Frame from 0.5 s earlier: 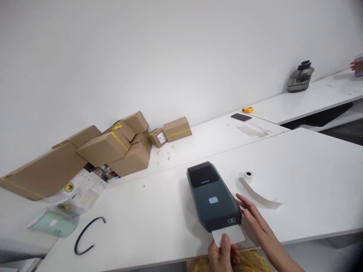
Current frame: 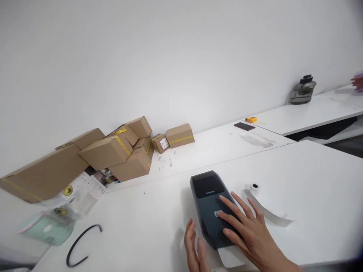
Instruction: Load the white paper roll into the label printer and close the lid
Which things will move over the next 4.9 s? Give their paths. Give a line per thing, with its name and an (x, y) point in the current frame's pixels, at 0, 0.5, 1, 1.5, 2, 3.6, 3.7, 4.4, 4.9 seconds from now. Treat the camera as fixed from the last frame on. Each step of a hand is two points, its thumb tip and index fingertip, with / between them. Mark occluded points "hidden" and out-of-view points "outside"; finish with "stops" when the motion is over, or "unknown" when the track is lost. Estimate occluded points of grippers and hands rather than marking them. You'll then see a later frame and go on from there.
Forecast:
dark teal label printer with hinged lid: (216, 209) (218, 210) (216, 202) (215, 200) stops
large white label roll: hidden hidden (211, 198) (211, 198) (210, 199) (228, 179) stops
small white paper roll: (255, 190) (255, 190) (255, 190) (255, 190) (255, 190) (255, 190) (253, 188) (212, 197) (211, 195)
left hand: (196, 236)/(193, 225) (198, 220)/(194, 209) (193, 186)/(190, 181) (196, 190)/(195, 185) (194, 191)/(187, 181) (195, 191)/(190, 183) (195, 191)/(191, 183) (200, 191)/(190, 182) (199, 199)/(199, 190)
right hand: (224, 228)/(216, 216) (240, 216)/(225, 199) (206, 145)/(198, 145) (206, 157)/(206, 165) (214, 211)/(201, 194) (260, 196)/(248, 191) (256, 194)/(245, 191) (201, 196)/(199, 193) (206, 199)/(204, 194)

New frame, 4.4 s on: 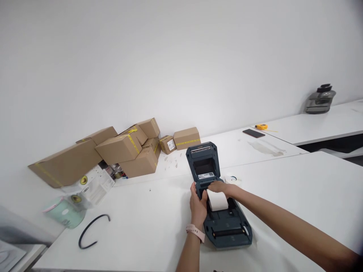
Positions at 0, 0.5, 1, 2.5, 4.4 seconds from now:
dark teal label printer with hinged lid: (217, 199) (217, 200) (217, 198) (220, 208) (221, 209)
small white paper roll: (216, 198) (215, 196) (217, 205) hidden hidden
left hand: (204, 191)/(196, 182) (203, 198)/(203, 190) (230, 236)/(237, 243) (234, 260)/(240, 260) (202, 244)/(206, 242)
right hand: (205, 197)/(204, 193) (210, 200)/(208, 196) (218, 212)/(213, 204) (240, 226)/(233, 220) (228, 223)/(221, 214)

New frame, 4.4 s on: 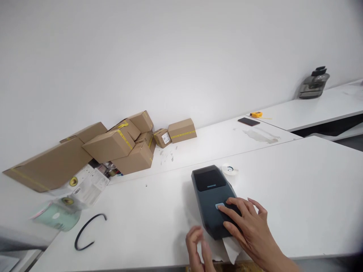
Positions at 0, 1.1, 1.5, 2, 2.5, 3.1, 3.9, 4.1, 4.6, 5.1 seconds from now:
dark teal label printer with hinged lid: (218, 202) (215, 197) (215, 194) stops
large white label roll: (230, 173) (230, 173) (230, 173) (230, 173) (230, 173) (230, 173) (231, 172) (231, 171) (209, 191) (210, 193)
small white paper roll: hidden (214, 197) (214, 197) (216, 198) (213, 190) (247, 187) stops
left hand: (200, 240)/(204, 236) (201, 182)/(191, 175) (203, 183)/(192, 175) (199, 184)/(189, 174) (197, 184)/(189, 174) (198, 184)/(190, 175) stops
right hand: (226, 217)/(219, 207) (205, 132)/(202, 127) (206, 137)/(205, 130) (212, 195)/(213, 197) (211, 194)/(209, 190) (245, 189)/(243, 184) unknown

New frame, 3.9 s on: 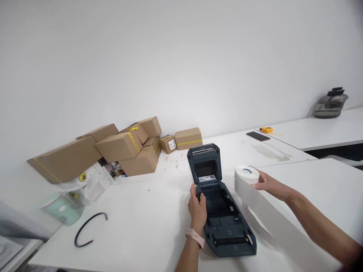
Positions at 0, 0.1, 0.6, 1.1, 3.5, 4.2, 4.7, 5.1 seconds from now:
dark teal label printer with hinged lid: (220, 206) (219, 205) (218, 204) (219, 205) (223, 216) stops
large white label roll: (237, 184) (238, 184) (214, 201) (215, 205) hidden hidden hidden hidden
left hand: (201, 194)/(194, 184) (201, 194)/(194, 184) (199, 193)/(193, 184) (200, 193)/(194, 185) (206, 254)/(200, 245) (211, 230)/(202, 221) outside (236, 258)/outside

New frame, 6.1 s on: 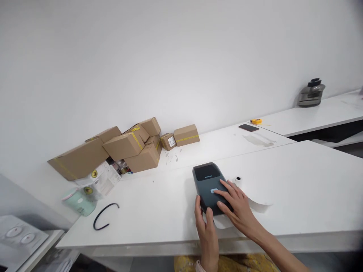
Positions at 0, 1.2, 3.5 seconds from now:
dark teal label printer with hinged lid: (212, 190) (209, 183) (209, 177)
left hand: (205, 207)/(199, 198) (186, 173)/(185, 167) (197, 175)/(191, 170)
right hand: (219, 201)/(215, 192) (218, 163)/(212, 153) unknown

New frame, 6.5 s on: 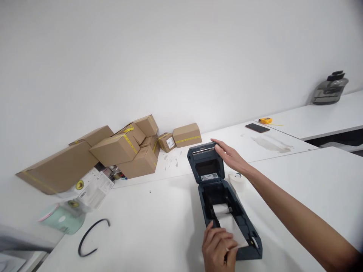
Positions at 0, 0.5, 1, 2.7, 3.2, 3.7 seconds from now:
dark teal label printer with hinged lid: (222, 202) (227, 212) (228, 217) stops
right hand: (216, 144)/(210, 140) (246, 217)/(239, 209) (248, 231)/(244, 216) (245, 240)/(232, 224) (238, 236)/(228, 224) (256, 216)/(250, 192)

